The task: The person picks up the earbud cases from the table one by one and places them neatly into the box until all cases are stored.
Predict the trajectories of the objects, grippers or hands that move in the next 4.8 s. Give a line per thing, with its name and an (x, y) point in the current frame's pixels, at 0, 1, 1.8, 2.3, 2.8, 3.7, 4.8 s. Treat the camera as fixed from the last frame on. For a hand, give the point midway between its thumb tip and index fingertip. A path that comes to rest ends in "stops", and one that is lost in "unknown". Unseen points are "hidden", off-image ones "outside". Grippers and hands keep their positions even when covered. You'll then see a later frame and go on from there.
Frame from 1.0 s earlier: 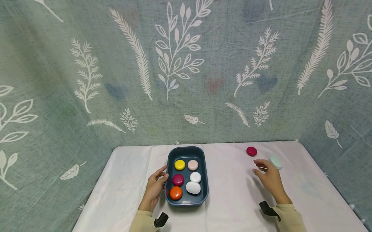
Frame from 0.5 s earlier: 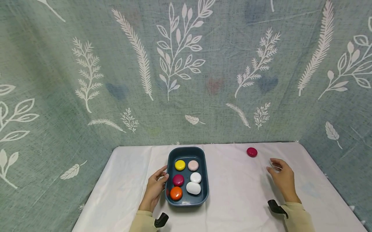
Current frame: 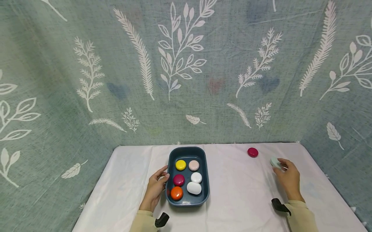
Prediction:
mint green oval earbud case: (277, 163) (277, 163) (275, 164) (267, 162) (254, 162) (232, 160) (209, 158)
right hand: (273, 164) (274, 164) (273, 165) (265, 164) (252, 164) (230, 162) (205, 160)

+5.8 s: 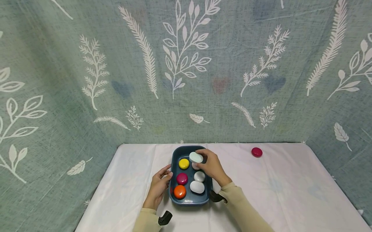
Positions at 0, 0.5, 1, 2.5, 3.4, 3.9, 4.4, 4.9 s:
mint green oval earbud case: (196, 157) (190, 161) (187, 166) (190, 170) stops
right hand: (191, 159) (185, 164) (183, 169) (211, 156) (246, 155) (257, 155) (258, 153) (255, 153)

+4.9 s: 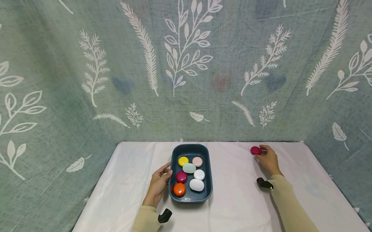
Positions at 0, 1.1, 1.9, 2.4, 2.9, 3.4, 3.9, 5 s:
crimson round earbud case: (256, 151) (254, 155) (245, 167) (241, 168) (225, 169) (218, 168) (208, 169) (192, 179)
right hand: (255, 152) (249, 156) (240, 168) (235, 169) (220, 170) (212, 169) (202, 171) (186, 182)

